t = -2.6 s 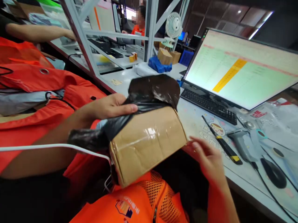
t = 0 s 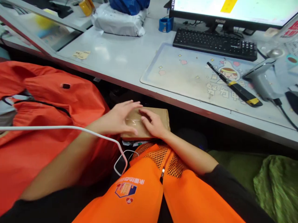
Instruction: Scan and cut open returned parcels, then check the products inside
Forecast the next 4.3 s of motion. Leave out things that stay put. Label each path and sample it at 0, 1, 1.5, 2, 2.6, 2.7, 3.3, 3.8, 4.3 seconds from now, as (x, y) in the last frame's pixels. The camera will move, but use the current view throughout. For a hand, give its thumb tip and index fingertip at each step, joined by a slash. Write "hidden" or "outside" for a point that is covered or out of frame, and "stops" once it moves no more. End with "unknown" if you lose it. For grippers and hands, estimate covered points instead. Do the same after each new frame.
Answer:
brown Sheaury cardboard box: (148, 123) hidden hidden (173, 46) (193, 61) (192, 59) (194, 58) (194, 59) (192, 60)
gray and black plastic mailer bag: hidden (168, 122) hidden outside hidden hidden hidden hidden hidden
black and yellow utility knife: (237, 88) (237, 88) (237, 88) (237, 88) (237, 88) (237, 88) (237, 88) (244, 90) (270, 43)
right hand: (141, 118)/(138, 111) (188, 116)/(184, 127) unknown

